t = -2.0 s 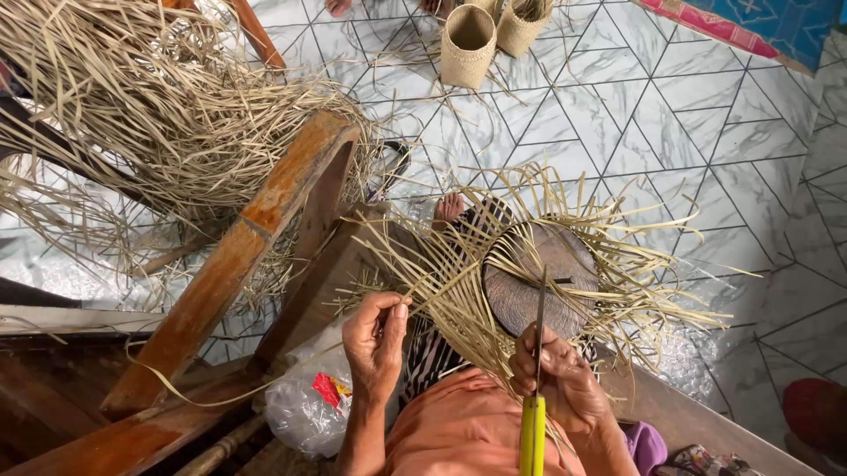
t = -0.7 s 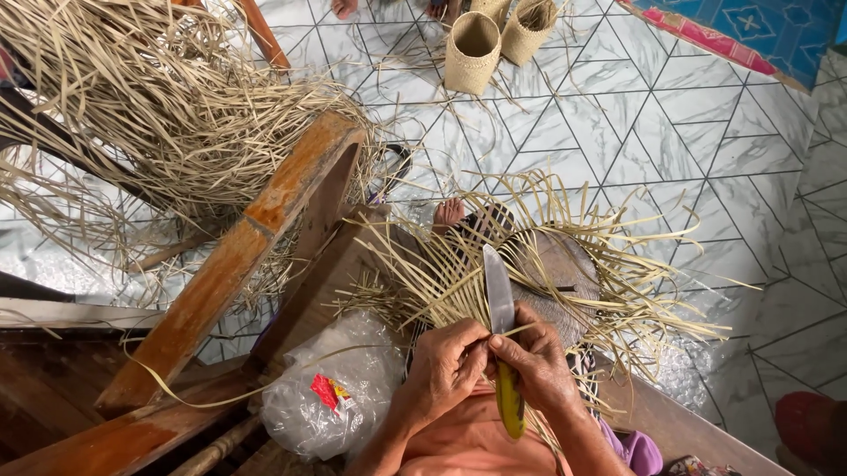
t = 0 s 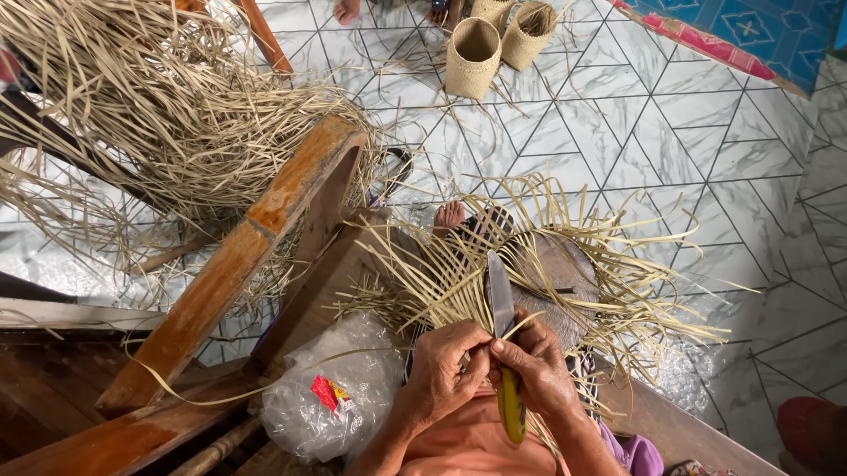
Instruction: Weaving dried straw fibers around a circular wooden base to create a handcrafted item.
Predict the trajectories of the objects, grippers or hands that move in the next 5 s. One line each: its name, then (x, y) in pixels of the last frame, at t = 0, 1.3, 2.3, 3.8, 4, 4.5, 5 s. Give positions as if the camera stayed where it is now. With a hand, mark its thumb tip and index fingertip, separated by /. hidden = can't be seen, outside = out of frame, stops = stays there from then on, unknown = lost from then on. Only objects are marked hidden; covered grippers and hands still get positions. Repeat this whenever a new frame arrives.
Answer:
knife with yellow-green handle: (506, 344) (509, 341) (490, 334) (543, 351) (586, 335) (497, 336) (524, 337)
long thin straw strip: (318, 362) (316, 363) (323, 364) (326, 336) (361, 316) (347, 323) (351, 321)
left hand: (484, 349)/(489, 350) (484, 347)/(481, 351) (473, 334)/(468, 337) (439, 318)/(441, 325) (397, 295)/(401, 298) (480, 331)/(479, 338) (445, 310)/(447, 318)
right hand: (495, 345)/(491, 317) (502, 342)/(500, 330) (477, 343)/(473, 312) (545, 319)/(542, 338) (608, 292)/(593, 307) (484, 337)/(477, 321) (520, 327)/(518, 329)

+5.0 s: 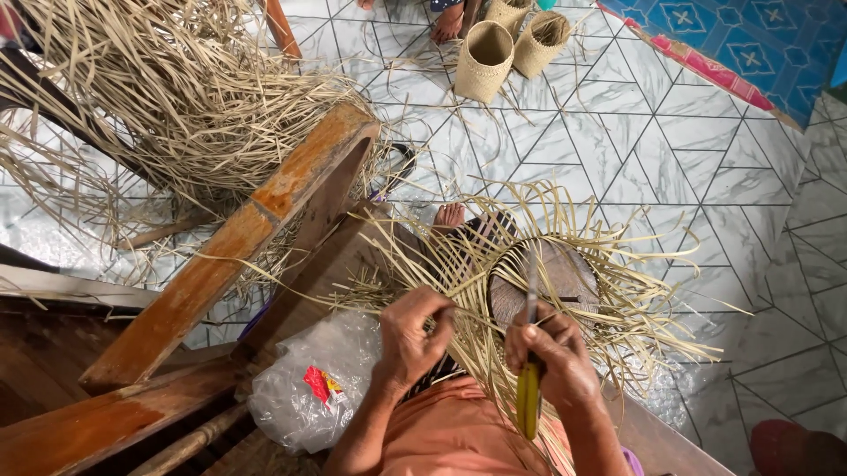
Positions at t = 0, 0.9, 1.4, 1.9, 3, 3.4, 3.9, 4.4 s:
knife with yellow-green handle: (531, 341) (505, 348) (559, 348) (650, 349) (495, 367) (496, 352) (547, 359) (626, 361)
long thin straw strip: (357, 309) (366, 327) (393, 314) (425, 295) (346, 339) (361, 329) (381, 321) (404, 293)
left hand: (450, 307)/(453, 316) (486, 347)/(485, 353) (397, 295)/(397, 313) (263, 280)/(269, 274) (431, 330)/(433, 340) (487, 356)/(485, 353) (423, 316)/(424, 327) (300, 264)/(303, 266)
right hand: (527, 331)/(525, 334) (498, 348)/(492, 337) (558, 333)/(558, 346) (657, 344)/(647, 346) (484, 364)/(474, 350) (486, 351)/(480, 331) (540, 359)/(543, 356) (631, 358)/(624, 356)

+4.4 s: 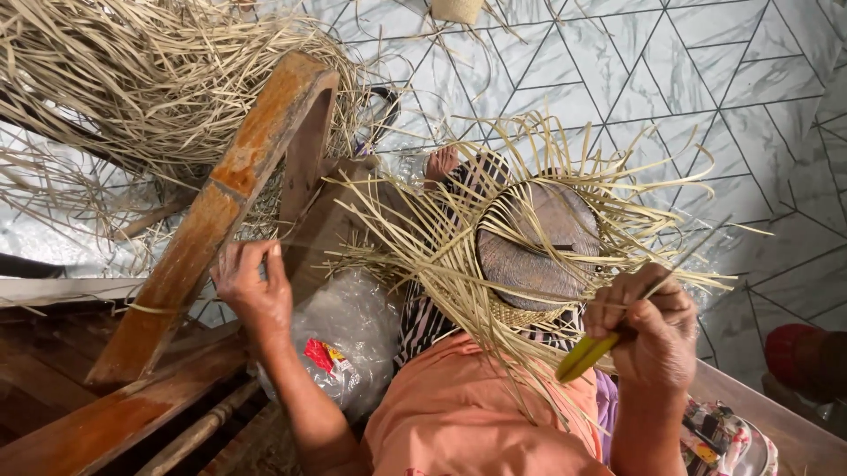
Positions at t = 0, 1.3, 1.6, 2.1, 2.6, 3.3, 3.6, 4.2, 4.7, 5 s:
knife with yellow-green handle: (635, 311) (691, 320) (582, 317) (544, 332) (735, 354) (615, 328) (708, 341) (599, 320) (626, 303) (528, 316)
long thin straw strip: (384, 263) (324, 288) (359, 290) (378, 305) (371, 317) (394, 287) (406, 291) (366, 314) (323, 286) (311, 354)
left hand: (276, 244)/(279, 246) (356, 240)/(360, 235) (441, 272)/(447, 274) (442, 279)/(439, 279) unknown
right hand: (640, 307)/(634, 304) (717, 307)/(693, 309) (574, 323)/(578, 314) (526, 331)/(516, 329) (695, 359)/(694, 368) (577, 332)/(578, 329) (659, 340)/(681, 340) (567, 323)/(564, 321) (595, 314)/(593, 294) (503, 332)/(514, 320)

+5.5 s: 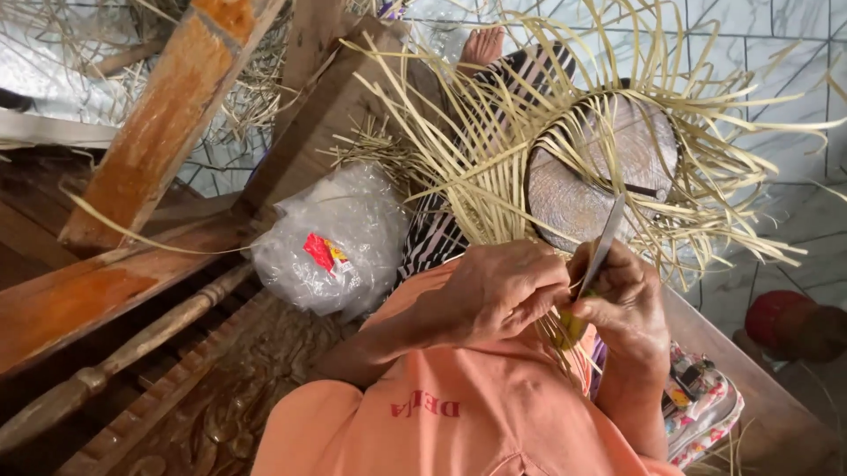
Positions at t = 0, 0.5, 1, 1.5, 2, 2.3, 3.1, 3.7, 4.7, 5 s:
knife with yellow-green handle: (592, 271) (581, 269) (611, 303) (769, 371) hidden hidden hidden hidden hidden hidden
long thin straw strip: (311, 251) (374, 205) (444, 238) (421, 211) (376, 219) (392, 222) (412, 215) (372, 210) (349, 178) (356, 188)
left hand: (560, 287)/(556, 292) (563, 353)/(582, 358) (592, 320)/(574, 317) (526, 260)/(508, 275) (412, 236)/(417, 249) (420, 272)/(416, 281) (428, 229)/(442, 233) (451, 222)/(467, 220) (536, 268)/(543, 275) (523, 264)/(524, 271)
right hand: (565, 309)/(573, 269) (565, 280)/(562, 267) (602, 327)/(599, 305) (781, 389)/(756, 374) (628, 306)/(621, 313) (603, 316)/(600, 321) (651, 325)/(652, 318) (654, 239)/(665, 218) (545, 278)/(528, 258) (549, 277)/(543, 278)

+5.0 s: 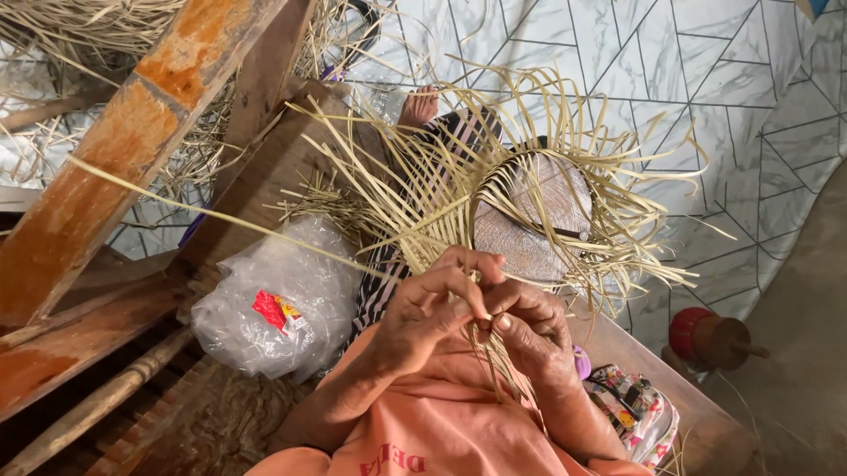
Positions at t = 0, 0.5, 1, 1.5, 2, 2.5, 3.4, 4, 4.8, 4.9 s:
long thin straw strip: (304, 245) (329, 314) (379, 263) (349, 261) (326, 259) (338, 276) (232, 217) (220, 274) stops
partly woven straw basket on round wooden mold: (529, 221) (529, 221) (529, 221) (529, 221) (529, 221) (529, 221) (529, 221) (529, 221) (510, 224) (510, 227)
left hand: (473, 313)/(475, 320) outside (103, 189)/(10, 163) (500, 131)/(512, 89) (546, 300)/(546, 314) (304, 286)/(296, 302) (168, 237)/(148, 201) (382, 244)/(388, 254) (397, 213)/(400, 224) (407, 220)/(409, 232)
right hand: (497, 321)/(492, 322) (608, 341)/(610, 342) (727, 302)/(737, 292) (607, 299)/(611, 293) (561, 288)/(562, 288) (658, 306)/(674, 289) (560, 273)/(552, 273) (629, 225)/(617, 220) (557, 216)/(547, 239) (562, 223)/(546, 245)

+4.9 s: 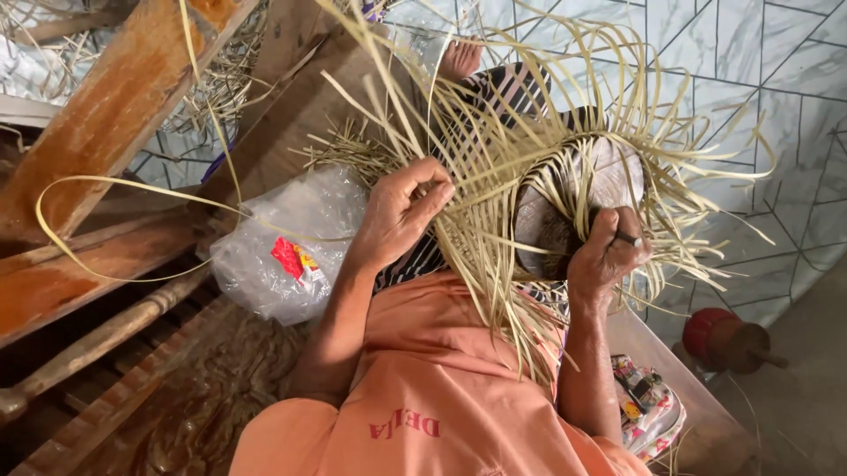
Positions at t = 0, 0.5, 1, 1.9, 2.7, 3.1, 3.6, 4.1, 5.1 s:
long thin straw strip: (251, 218) (266, 213) (237, 207) (205, 213) (179, 194) (190, 205) (245, 212) (310, 229) (378, 204)
left hand: (453, 185)/(453, 198) (485, 212)/(486, 223) (514, 228)/(519, 232) (521, 242)/(518, 242) (528, 245)/(519, 247) (550, 282)/(556, 281) (545, 306)/(548, 310) (536, 286)/(531, 297) (197, 153)/(205, 157)
right hand: (618, 208)/(592, 230) (630, 225)/(601, 239) (629, 240)/(599, 251) (642, 256)/(653, 237) (631, 327)/(635, 297) (588, 347)/(581, 295) (563, 303)/(572, 295) (587, 317)/(594, 315) (761, 346)/(738, 329)

